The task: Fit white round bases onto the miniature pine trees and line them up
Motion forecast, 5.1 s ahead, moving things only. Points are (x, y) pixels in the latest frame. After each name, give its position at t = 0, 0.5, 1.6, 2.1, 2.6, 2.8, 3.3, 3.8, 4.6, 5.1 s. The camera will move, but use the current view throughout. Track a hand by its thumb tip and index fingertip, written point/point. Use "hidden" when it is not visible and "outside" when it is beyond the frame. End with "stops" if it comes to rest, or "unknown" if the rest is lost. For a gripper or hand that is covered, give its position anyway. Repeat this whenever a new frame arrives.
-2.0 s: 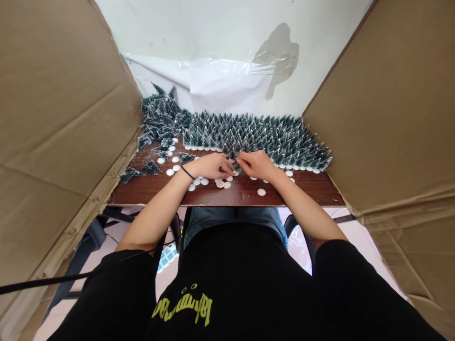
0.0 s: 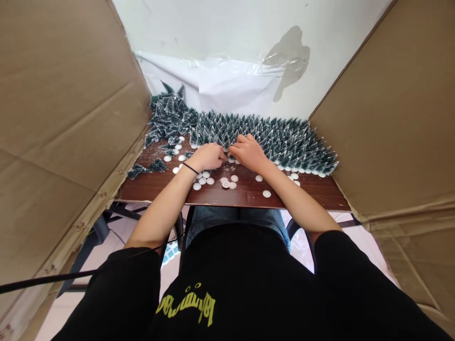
miniature frosted pine tree: (188, 154) (188, 154) (188, 154) (188, 154) (217, 161) (227, 145) (278, 144) (293, 155) (288, 156) (283, 160)
left hand: (219, 159)/(228, 162) (219, 159)/(229, 161) (220, 158)/(229, 160) (219, 157)/(227, 161) (215, 166)/(222, 169) (235, 151)/(235, 149) (265, 142)/(265, 143) (273, 186)/(282, 178) (273, 184)/(277, 175) (273, 185)/(278, 180)
right hand: (229, 151)/(232, 156) (240, 151)/(236, 148) (241, 149)/(239, 151) (239, 149)/(238, 152) (246, 141)/(239, 138) (253, 139)/(239, 129) (276, 146)/(266, 144) (294, 151)/(284, 151) (290, 155)/(284, 158) (283, 157)/(279, 163)

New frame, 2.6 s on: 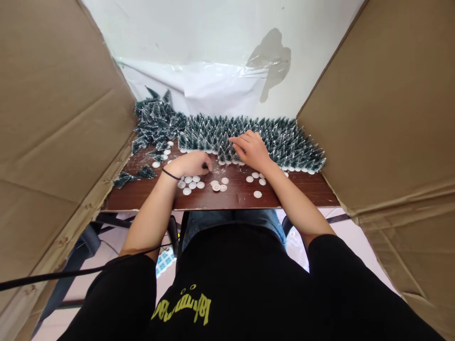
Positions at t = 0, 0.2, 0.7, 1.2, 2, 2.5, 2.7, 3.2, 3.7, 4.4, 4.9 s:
miniature frosted pine tree: (205, 166) (211, 149) (258, 146) (276, 156) (273, 157) (269, 161) (270, 161) (270, 160) (268, 160) stops
left hand: (205, 170)/(213, 173) (223, 154)/(223, 153) (252, 144)/(252, 144) (264, 186)/(272, 178) (263, 185)/(268, 175) (263, 185)/(269, 181) (263, 185)/(269, 180) (264, 183)/(269, 181) (263, 184)/(268, 181) (263, 184)/(268, 179) (257, 177)/(258, 178)
right hand: (234, 144)/(227, 141) (240, 141)/(226, 132) (263, 147)/(253, 146) (280, 151)/(272, 151) (278, 155)/(272, 158) (271, 157)/(268, 163) (272, 157)/(269, 162) (272, 156)/(269, 162) (270, 159)/(267, 164) (270, 157)/(264, 158) (277, 153)/(269, 150)

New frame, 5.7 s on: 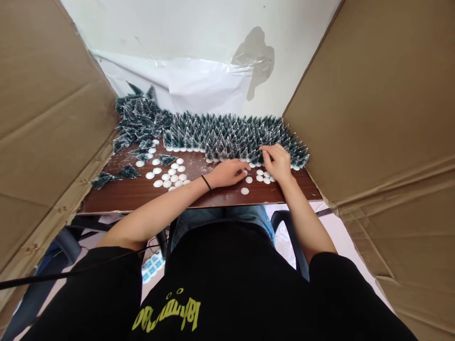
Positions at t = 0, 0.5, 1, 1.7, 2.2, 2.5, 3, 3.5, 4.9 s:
miniature frosted pine tree: (167, 160) (167, 160) (194, 156) (239, 150) (245, 158) (251, 162) (250, 164) (249, 164) (247, 160)
left hand: (245, 173)/(249, 171) (220, 146)/(219, 151) unknown
right hand: (265, 151)/(257, 151) (266, 150)/(259, 150) (263, 151)/(255, 152) (236, 152)/(234, 148) (261, 149)/(256, 150) (257, 156)/(252, 160) (254, 157)/(250, 162) (253, 157)/(250, 163) (251, 157)/(248, 156)

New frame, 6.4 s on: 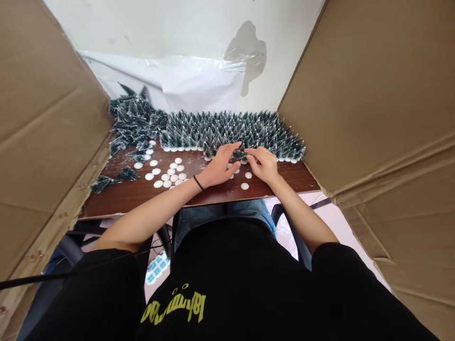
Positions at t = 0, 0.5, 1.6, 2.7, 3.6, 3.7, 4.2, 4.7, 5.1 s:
left hand: (238, 161)/(242, 145) (236, 170)/(230, 174) (236, 172)/(233, 174) (239, 173)/(235, 169) (239, 172)/(236, 168) (239, 172)/(237, 168) (240, 173)/(236, 169) (203, 131)/(204, 137) (156, 130)/(148, 110)
right hand: (247, 155)/(242, 153) (248, 154)/(241, 154) (246, 156)/(239, 156) (251, 153)/(240, 149) (248, 152)/(245, 151) (248, 152)/(245, 151) (253, 150)/(246, 145) (254, 151)/(256, 160) (255, 151)/(262, 165)

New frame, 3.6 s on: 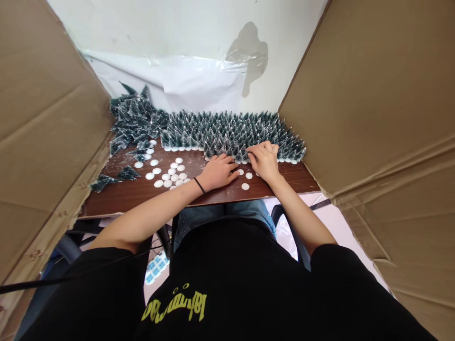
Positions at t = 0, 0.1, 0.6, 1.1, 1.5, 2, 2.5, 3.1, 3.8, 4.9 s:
miniature frosted pine tree: hidden hidden hidden hidden hidden (138, 101) (124, 100) (143, 103) (219, 151) (199, 158)
miniature frosted pine tree: hidden hidden hidden hidden hidden hidden (119, 97) (138, 110) (209, 153) hidden
left hand: (240, 172)/(237, 168) (240, 173)/(237, 168) (241, 173)/(237, 169) (204, 131)/(205, 137) (157, 129)/(149, 110) (143, 115)/(143, 110) (120, 97)/(117, 93) (138, 97)/(134, 94) (219, 152)/(220, 148) (210, 165)/(211, 163)
right hand: (249, 153)/(245, 152) (249, 153)/(245, 151) (254, 150)/(247, 145) (255, 152)/(257, 161) (256, 151)/(263, 165) (255, 152)/(264, 165) (249, 156)/(260, 168) (246, 157)/(256, 166) (225, 156)/(221, 154) (248, 149)/(241, 145)

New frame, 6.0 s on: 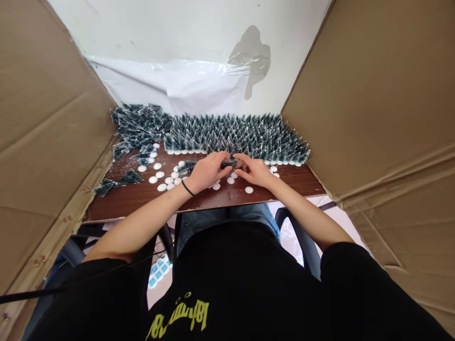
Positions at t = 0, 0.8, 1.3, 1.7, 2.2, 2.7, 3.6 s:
miniature frosted pine tree: (230, 164) (241, 169) (238, 170) (234, 171) (234, 161) (235, 159) (236, 157)
white round base: hidden (235, 175) (235, 176) (234, 177) (235, 168) stops
left hand: (229, 167)/(229, 162) (232, 186)/(237, 181) (231, 185)/(237, 181) (231, 184)/(236, 183) (232, 178)/(232, 171) (233, 177)/(234, 170) (196, 161)/(192, 159)
right hand: (235, 171)/(231, 158) (246, 163)/(239, 165) (244, 165)/(237, 166) (239, 171)/(230, 171) (243, 170)/(238, 172) stops

